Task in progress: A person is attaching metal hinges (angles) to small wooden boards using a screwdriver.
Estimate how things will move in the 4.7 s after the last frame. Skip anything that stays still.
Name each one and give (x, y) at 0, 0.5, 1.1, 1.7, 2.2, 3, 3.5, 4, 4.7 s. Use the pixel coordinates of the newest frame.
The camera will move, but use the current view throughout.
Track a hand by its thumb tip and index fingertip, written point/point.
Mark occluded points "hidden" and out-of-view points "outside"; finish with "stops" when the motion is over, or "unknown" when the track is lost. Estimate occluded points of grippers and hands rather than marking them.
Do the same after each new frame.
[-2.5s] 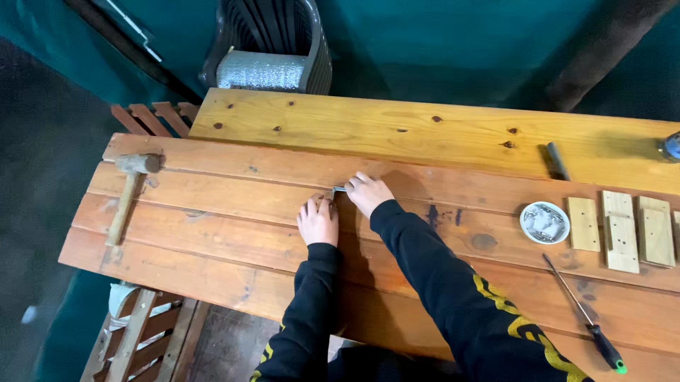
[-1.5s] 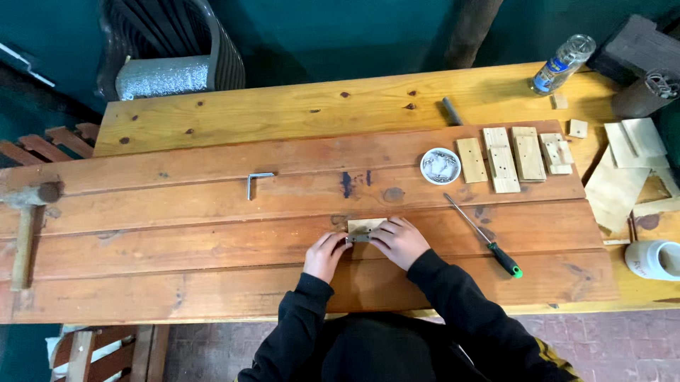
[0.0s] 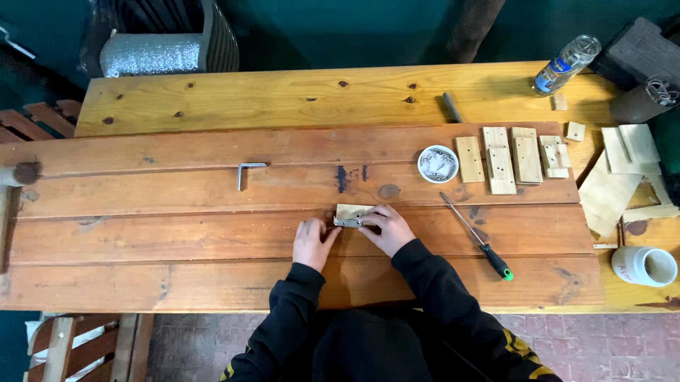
screwdriver with black and green handle: (481, 242) (481, 242) (481, 242) (481, 242) (481, 242) (481, 242) (481, 242) (481, 242) (464, 236)
small metal screw: hidden hidden hidden (367, 211) (370, 256) (357, 223) stops
left hand: (339, 229)/(324, 230) (354, 234)/(353, 226) (353, 231)/(353, 226) (353, 232)/(350, 230) (353, 231)/(353, 229) (353, 234)/(351, 228) (350, 229)/(349, 225) (357, 224)/(355, 220) (357, 224)/(355, 221)
right hand: (359, 227)/(360, 221) (360, 225)/(361, 221) (431, 161)/(430, 163) (364, 212)/(363, 210) (372, 256)/(377, 259) (361, 223)/(357, 222) (356, 221)/(358, 215) (358, 223)/(360, 219) (467, 250)/(493, 235)

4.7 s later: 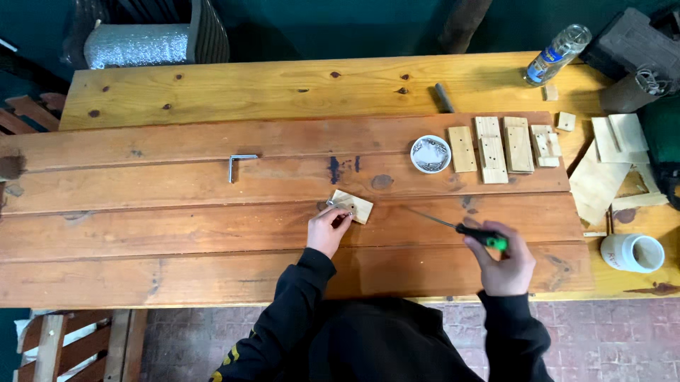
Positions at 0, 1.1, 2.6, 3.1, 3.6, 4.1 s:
metal angle bracket: (337, 206) (337, 207) (350, 197) stops
screwdriver with black and green handle: (457, 227) (354, 205) (357, 205) (350, 211) (360, 204) (360, 203)
right hand: (460, 240)/(485, 225) (364, 202)/(347, 185) (360, 208)/(368, 193) (356, 213)/(350, 204) (351, 196)/(383, 193) (358, 205)/(377, 198)

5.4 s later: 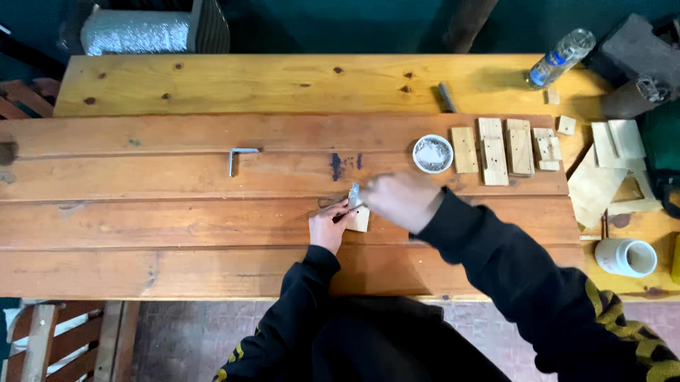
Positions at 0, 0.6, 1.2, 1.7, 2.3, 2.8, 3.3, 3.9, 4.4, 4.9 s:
screwdriver with black and green handle: (361, 205) (356, 208) (359, 206) (362, 201) (459, 226) (451, 210) (444, 208) stops
left hand: (357, 213)/(350, 210) (355, 214)/(349, 210) (354, 213)/(349, 210) (355, 214)/(349, 211) (359, 226)/(334, 182) (359, 230)/(350, 177) (361, 231)/(351, 185) (359, 230)/(351, 186) (360, 230)/(351, 184) (364, 233)/(356, 183)
right hand: (373, 199)/(380, 206) (369, 201)/(382, 195) (365, 198)/(372, 204) (366, 198)/(371, 202) (455, 230)/(461, 224) (445, 202)/(455, 201) (424, 151)/(425, 149) (422, 150)/(422, 148) (436, 149)/(433, 153) (363, 198)/(362, 193)

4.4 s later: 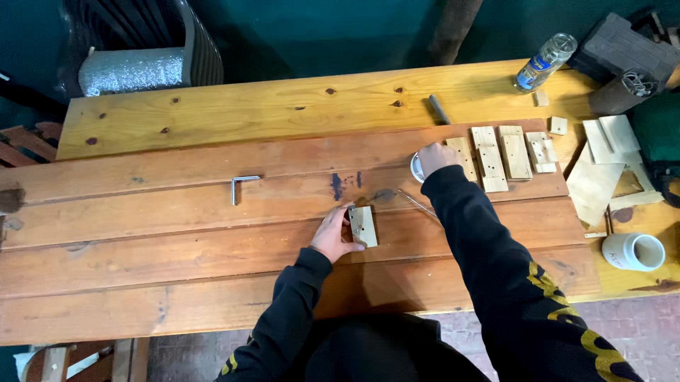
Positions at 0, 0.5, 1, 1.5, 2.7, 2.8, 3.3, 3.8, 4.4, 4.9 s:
screwdriver with black and green handle: (437, 219) (437, 219) (437, 219) (437, 219) (424, 212) (401, 208) (372, 204) (359, 200) (357, 203) (353, 201)
left hand: (364, 248)/(351, 203) (368, 251)/(356, 202) (362, 251)/(352, 205) (353, 224)/(351, 216) stops
right hand: (432, 160)/(429, 164) (364, 216)/(363, 212) (354, 217)/(356, 212) (353, 216)/(355, 213) (415, 210)/(436, 194) (395, 205)/(409, 186) (369, 205)/(366, 186) (363, 205)/(356, 194) (366, 213)/(356, 208) (351, 212)/(350, 200)

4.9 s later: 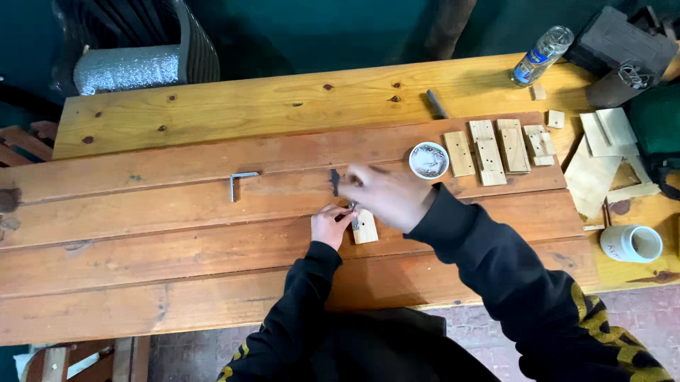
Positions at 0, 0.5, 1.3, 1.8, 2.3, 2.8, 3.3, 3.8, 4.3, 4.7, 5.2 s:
right hand: (351, 205)/(351, 192) (346, 197)/(359, 166) (362, 192)/(385, 188) (358, 195)/(387, 190) (343, 204)/(371, 193) (359, 199)/(360, 191) (360, 203)/(360, 201) (358, 198)/(367, 180) (365, 196)/(371, 197) (355, 189)/(366, 200) (362, 197)/(372, 194)

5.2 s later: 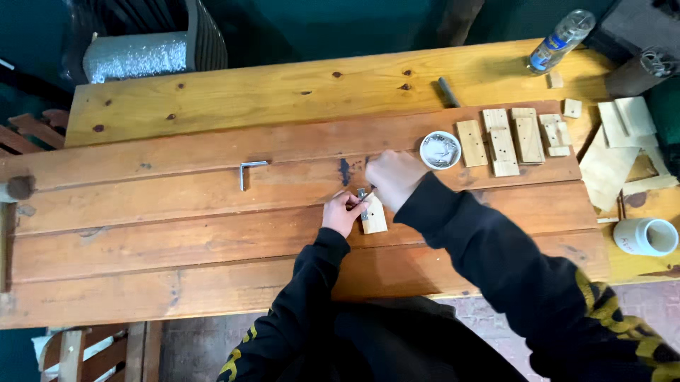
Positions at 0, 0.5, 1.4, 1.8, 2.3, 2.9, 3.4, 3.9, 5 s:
metal angle bracket: (363, 206) (374, 210) (400, 226) (400, 226) (400, 226) (395, 228) (391, 218) (372, 200) (358, 199)
small pale wooden board with holes: (373, 214) (376, 224) (391, 237) (391, 237) (391, 237) (386, 237) (370, 233) (354, 209) (342, 205)
small tan wooden board with holes: (472, 143) (472, 143) (476, 140) (439, 162) (368, 212) stops
screwdriver with black and green handle: (373, 191) (478, 208) (491, 219) stops
left hand: (367, 206)/(357, 205) (380, 213)/(373, 207) (379, 224)/(379, 220) (363, 218)/(357, 192) (342, 221)/(342, 209) (377, 256)/(372, 225) (378, 248)/(362, 210) (370, 227)/(358, 193) (353, 222)/(340, 198)
right hand: (372, 188)/(382, 184) (481, 219)/(489, 208) (461, 162)/(473, 158) (447, 187)/(459, 180) (385, 221)/(390, 207) (410, 229)/(412, 226) (410, 216)/(406, 212) (386, 202)/(384, 191) (371, 201)/(375, 194)

